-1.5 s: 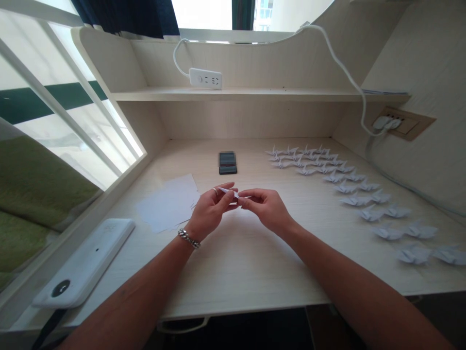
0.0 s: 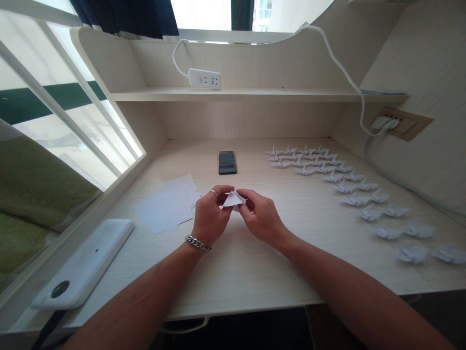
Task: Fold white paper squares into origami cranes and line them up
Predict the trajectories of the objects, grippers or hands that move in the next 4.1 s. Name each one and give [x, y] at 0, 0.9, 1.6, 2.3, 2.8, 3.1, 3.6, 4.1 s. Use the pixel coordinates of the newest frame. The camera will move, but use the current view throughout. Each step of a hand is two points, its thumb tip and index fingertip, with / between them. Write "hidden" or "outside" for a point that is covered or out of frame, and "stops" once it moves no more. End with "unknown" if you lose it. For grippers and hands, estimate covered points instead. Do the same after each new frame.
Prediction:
folded white origami paper: [234, 199] [248, 208] [244, 206] [235, 191] [238, 196] [238, 198] [238, 197] [239, 202]
left hand: [237, 203]/[234, 189] [245, 204]/[241, 196] [240, 200]/[235, 198] [238, 194]/[235, 191] [239, 198]/[236, 188] [241, 201]/[238, 190] [241, 201]/[239, 188] [244, 202]/[239, 194]
right hand: [242, 206]/[233, 193] [247, 202]/[242, 197] [244, 204]/[238, 198] [248, 188]/[247, 185] [245, 193]/[239, 185] [245, 194]/[239, 181] [245, 193]/[242, 185] [242, 195]/[240, 190]

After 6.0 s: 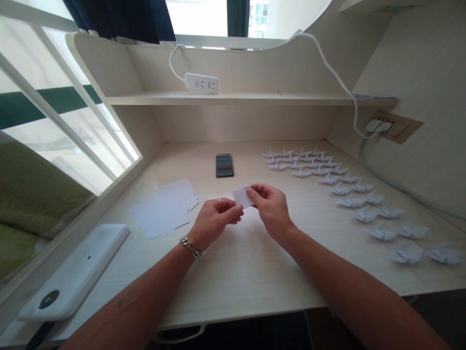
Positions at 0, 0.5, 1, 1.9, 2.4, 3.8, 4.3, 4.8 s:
folded white origami paper: [243, 197] [240, 200] [238, 204] [231, 199] [231, 196] [232, 206] [232, 207] [230, 201]
left hand: [246, 208]/[243, 214] [240, 203]/[236, 210] [228, 192]/[225, 197] [238, 203]/[233, 200] [237, 202]/[231, 197] [236, 202]/[230, 206] [232, 196]/[232, 204] [228, 192]/[227, 196]
right hand: [247, 189]/[248, 189] [242, 193]/[245, 193] [240, 196]/[243, 195] [238, 198]/[242, 192] [231, 206]/[236, 198] [237, 198]/[239, 203] stops

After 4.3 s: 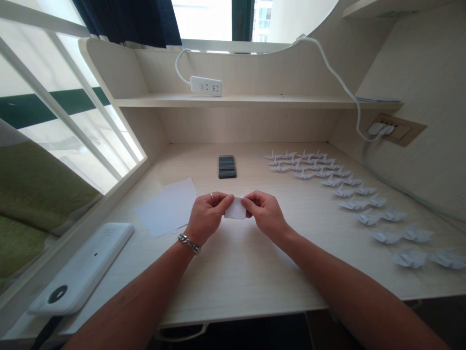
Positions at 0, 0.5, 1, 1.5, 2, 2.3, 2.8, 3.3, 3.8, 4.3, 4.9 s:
left hand: [235, 196]/[235, 205] [231, 192]/[230, 197] [229, 190]/[228, 195] [235, 198]/[233, 200] [238, 211]/[237, 208] [234, 209]/[235, 206] [233, 210]/[235, 210] [235, 210]/[237, 207] [238, 207]/[234, 200] [230, 197]/[232, 190] [232, 204]/[231, 200]
right hand: [241, 198]/[242, 205] [238, 200]/[238, 203] [237, 206]/[238, 203] [239, 202]/[242, 205] [238, 210]/[237, 207] [240, 211]/[238, 205] [242, 205]/[237, 208] [239, 209]/[237, 209] stops

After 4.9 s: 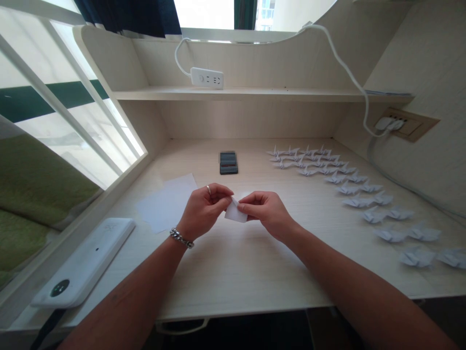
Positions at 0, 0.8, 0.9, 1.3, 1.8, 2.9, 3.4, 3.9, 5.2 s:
folded white origami paper: [236, 210] [234, 210] [235, 209] [234, 212] [235, 214] [230, 202] [233, 207] [232, 204] [234, 198]
left hand: [233, 200]/[233, 196] [235, 196]/[234, 193] [237, 197]/[235, 190] [240, 200]/[234, 193] [240, 202]/[234, 196] [232, 191]/[219, 186] [236, 195]/[224, 189] [234, 193]/[220, 186] [242, 202]/[238, 204]
right hand: [238, 207]/[239, 205] [237, 208]/[237, 206] [237, 207]/[238, 205] [239, 205]/[239, 205] [235, 208]/[239, 214] [240, 203]/[238, 208] stops

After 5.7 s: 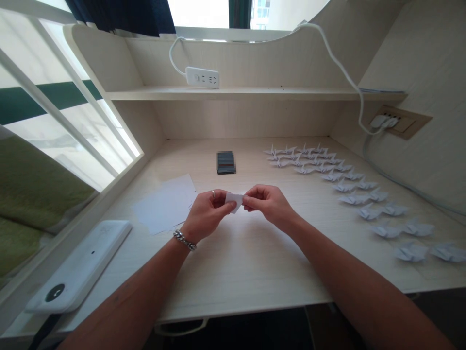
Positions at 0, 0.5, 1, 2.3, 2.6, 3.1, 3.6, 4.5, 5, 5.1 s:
folded white origami paper: [234, 201] [234, 208] [234, 209] [236, 212] [235, 210] [236, 205] [234, 205] [234, 206] [232, 204] [235, 207]
left hand: [239, 204]/[238, 203] [241, 205]/[239, 203] [240, 206]/[240, 204] [240, 210]/[240, 211] [237, 207]/[239, 203] [237, 200]/[236, 195] [235, 201]/[235, 194] [238, 202]/[232, 193] [234, 198]/[233, 189] [239, 204]/[235, 192]
right hand: [242, 200]/[244, 200] [240, 205]/[240, 203] [241, 206]/[241, 202] [238, 205]/[237, 207] [238, 205]/[237, 205] stops

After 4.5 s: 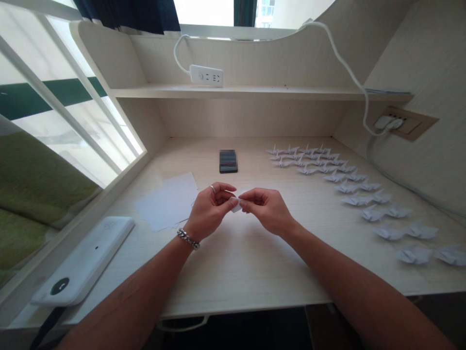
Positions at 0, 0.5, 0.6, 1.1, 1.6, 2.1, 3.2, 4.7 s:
left hand: [240, 201]/[235, 192] [237, 196]/[235, 188] [241, 202]/[237, 191] [236, 198]/[229, 191] [240, 199]/[239, 202] [236, 199]/[236, 203] [242, 203]/[240, 210] [239, 200]/[237, 205]
right hand: [239, 204]/[238, 200] [239, 204]/[238, 201] [239, 204]/[237, 201] [240, 208]/[240, 194] [242, 201]/[241, 208] [244, 201]/[243, 205] [243, 199]/[243, 205] [249, 203]/[248, 209]

